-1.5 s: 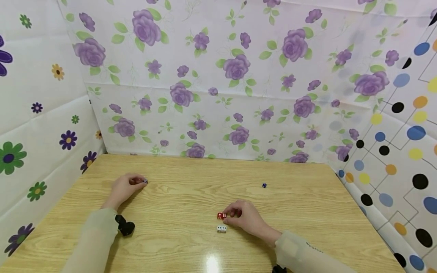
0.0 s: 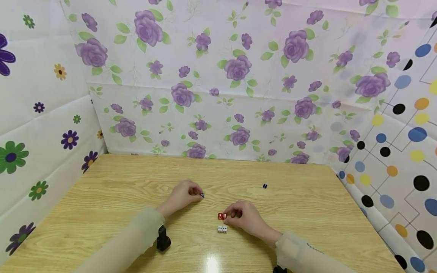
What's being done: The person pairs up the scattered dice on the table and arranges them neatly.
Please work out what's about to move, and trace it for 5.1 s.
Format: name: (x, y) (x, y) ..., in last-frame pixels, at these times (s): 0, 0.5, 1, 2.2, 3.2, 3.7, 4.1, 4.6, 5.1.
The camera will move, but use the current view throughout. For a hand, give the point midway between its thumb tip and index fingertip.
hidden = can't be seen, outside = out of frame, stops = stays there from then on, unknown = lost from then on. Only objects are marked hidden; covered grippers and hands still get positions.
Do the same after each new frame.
small blue die: (202, 196) (212, 200) (220, 204) stops
left hand: (200, 195) (210, 199) (217, 203) stops
right hand: (221, 216) (221, 216) (221, 215) (221, 216) (222, 215) (235, 200) (250, 184) (261, 183) (261, 186)

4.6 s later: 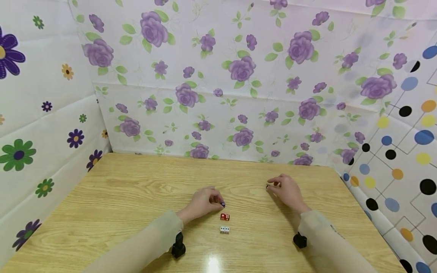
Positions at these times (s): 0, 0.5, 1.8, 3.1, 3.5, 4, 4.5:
small blue die: (268, 187) (267, 187) (238, 202) (227, 206) stops
right hand: (264, 184) (264, 187) (235, 201) (225, 205) stops

